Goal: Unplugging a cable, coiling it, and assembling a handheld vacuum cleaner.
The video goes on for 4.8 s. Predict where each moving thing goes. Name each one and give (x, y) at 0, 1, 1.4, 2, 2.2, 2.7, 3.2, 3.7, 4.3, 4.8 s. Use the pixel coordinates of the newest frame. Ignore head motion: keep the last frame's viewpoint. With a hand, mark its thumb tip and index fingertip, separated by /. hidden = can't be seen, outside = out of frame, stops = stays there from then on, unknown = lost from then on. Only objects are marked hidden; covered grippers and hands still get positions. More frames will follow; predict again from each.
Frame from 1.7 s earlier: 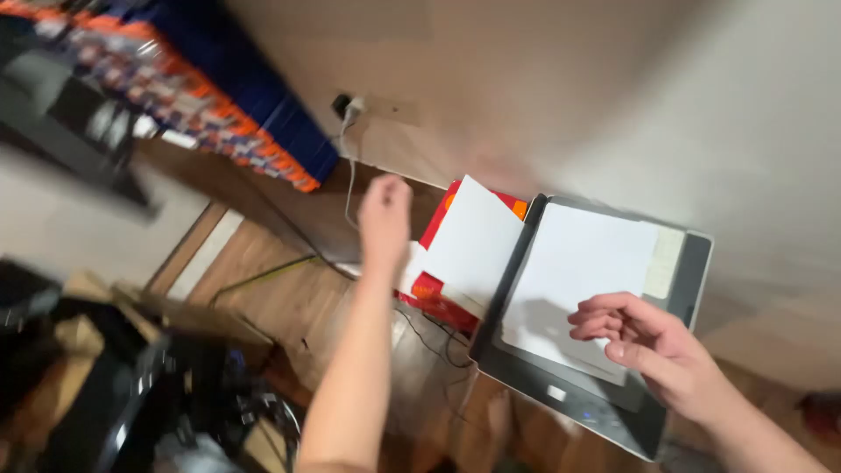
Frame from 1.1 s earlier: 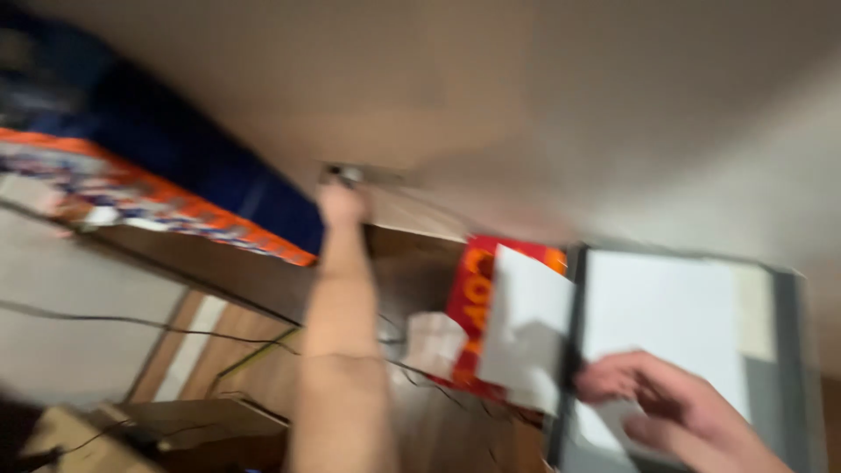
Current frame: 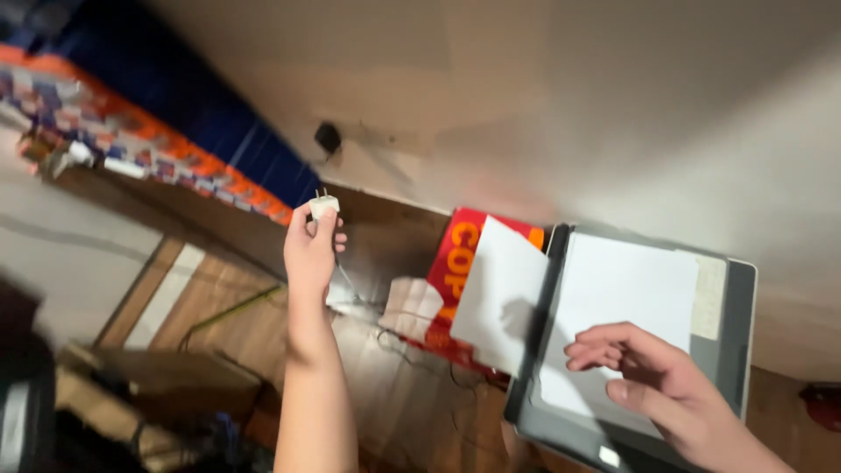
grey power cord with white plug: (325, 217) outside outside outside outside outside outside outside outside outside
left hand: (330, 211)/(329, 205) outside outside outside outside outside outside outside outside outside
right hand: (609, 387)/(584, 345) outside outside outside outside outside outside outside outside outside

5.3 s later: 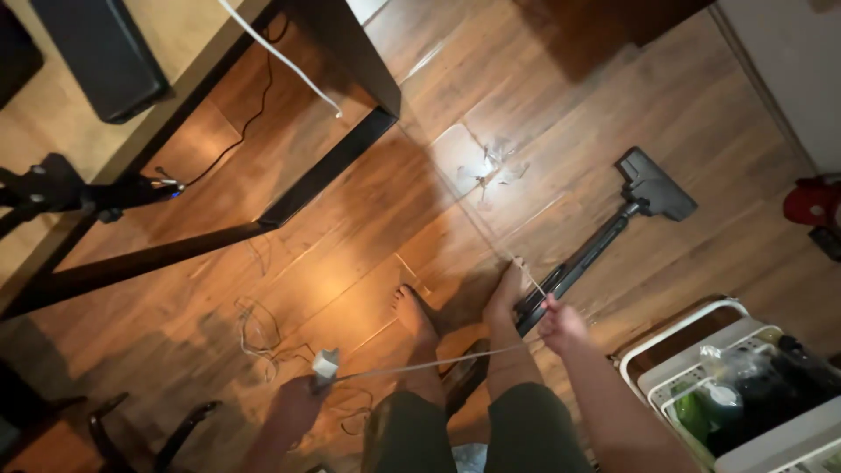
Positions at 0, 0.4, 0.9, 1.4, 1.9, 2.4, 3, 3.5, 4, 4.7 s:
grey power cord with white plug: (328, 377) (317, 383) (377, 356) (470, 299) (504, 304) (480, 287) (480, 276) (482, 309) (519, 299) (534, 418)
left hand: (330, 387)/(323, 385) (319, 394)/(311, 400) (382, 357)/(375, 361) (464, 307)/(466, 310) (399, 287)/(398, 292) (302, 265)/(284, 258) (356, 298)/(351, 278) (428, 217)/(419, 224) (432, 280)/(427, 281) (463, 408)/(462, 401)
right hand: (551, 294)/(548, 304) (506, 330)/(504, 340) (531, 322)/(529, 324) (469, 312)/(460, 318) (490, 312)/(492, 316) (470, 304)/(472, 295) (466, 287)/(478, 287) (493, 328)/(490, 316) (516, 326)/(524, 323) (528, 447)/(530, 429)

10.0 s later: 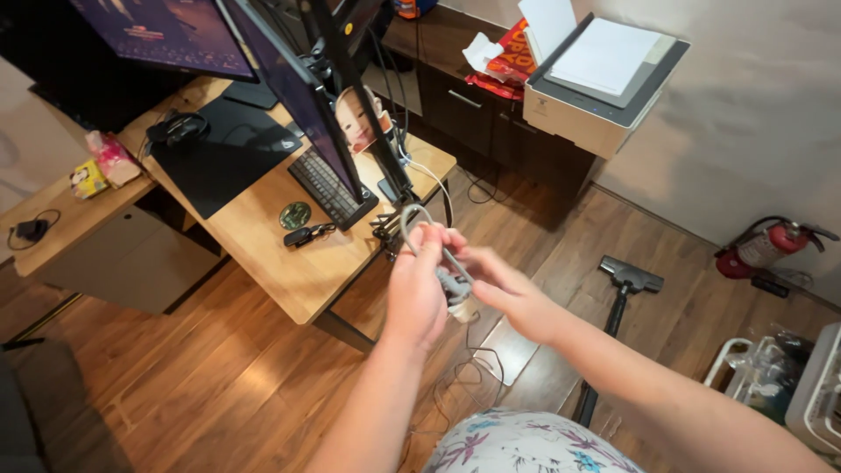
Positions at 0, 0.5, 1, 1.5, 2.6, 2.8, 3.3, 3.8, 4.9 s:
grey power cord with white plug: (440, 263) (440, 297) (435, 274) (414, 272) (419, 274) (420, 270) (443, 264) (379, 254) (443, 295)
left hand: (429, 226)/(441, 238) (458, 287)/(438, 278) (438, 249)/(449, 250) (405, 237)/(413, 246) (429, 270)/(436, 262) (443, 262)/(450, 250) (455, 244)/(472, 247) (363, 218)/(384, 224) (471, 307)/(466, 308)
right hand: (472, 288)/(465, 263) (506, 282)/(526, 276) (495, 268)/(487, 269) (476, 290)/(477, 278) (528, 259)/(517, 266) (511, 250)/(502, 259) (477, 255)/(490, 273) (534, 282)/(513, 305) (508, 282)/(506, 264)

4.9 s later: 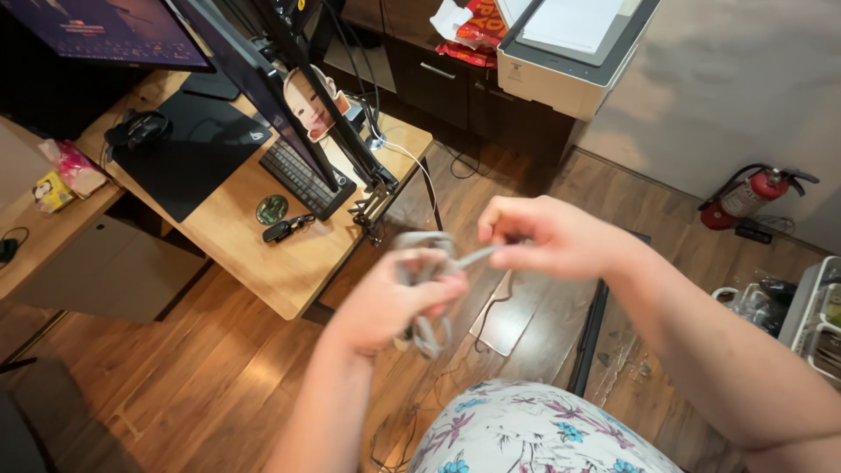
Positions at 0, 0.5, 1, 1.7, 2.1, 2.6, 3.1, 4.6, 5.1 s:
grey power cord with white plug: (427, 282) (422, 257) (332, 251) (418, 276) (415, 280) (414, 267) (430, 250) (263, 253) (301, 252)
left hand: (456, 293)/(452, 293) (444, 243)/(456, 220) (327, 211)/(345, 219) (452, 263)/(441, 264) (449, 283)/(449, 273) (450, 267)/(450, 244) (452, 230)/(469, 220) (247, 209)/(272, 216) (315, 219)/(325, 227)
right hand: (493, 264)/(491, 246) (467, 251)/(470, 275) (505, 265)/(514, 284) (513, 269)/(511, 267) (523, 255)/(510, 257) (496, 244)/(486, 253) (456, 228)/(466, 233) (564, 237)/(552, 252) (578, 219)/(563, 238)

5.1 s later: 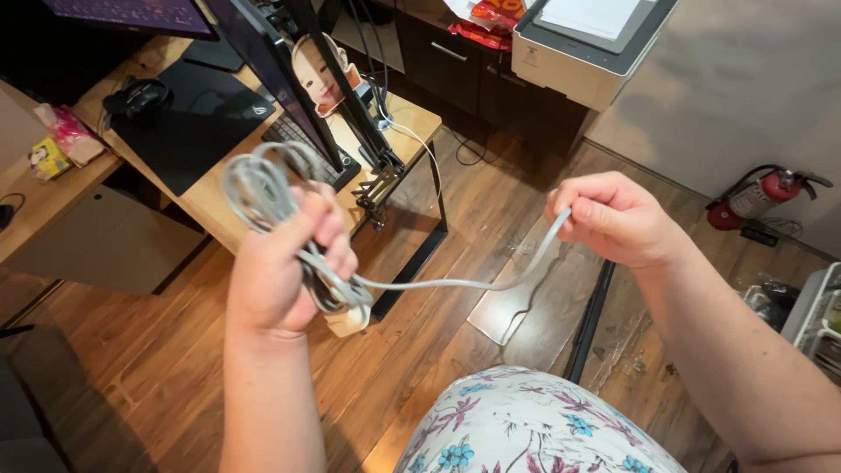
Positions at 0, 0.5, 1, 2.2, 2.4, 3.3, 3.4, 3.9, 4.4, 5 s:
grey power cord with white plug: (296, 230) (471, 285) (460, 263) (307, 231) (269, 234) (473, 280) (467, 279) (406, 264) (428, 249) (415, 247)
left hand: (311, 196)/(321, 205) (503, 299)/(504, 289) (509, 292)/(497, 277) (269, 180)/(291, 194) (232, 190)/(254, 198) (506, 287)/(505, 271) (506, 296)/(507, 273) (441, 271)/(436, 228) (448, 255)/(473, 196) (437, 249)/(442, 219)
right hand: (582, 207)/(565, 227) (555, 126)/(539, 152) (513, 161)/(521, 165) (547, 264)/(533, 277) (556, 265)/(542, 270) (526, 252)/(495, 243) (511, 269)/(508, 257) (510, 243)/(502, 256) (484, 244)/(487, 266) (512, 266)/(502, 292)

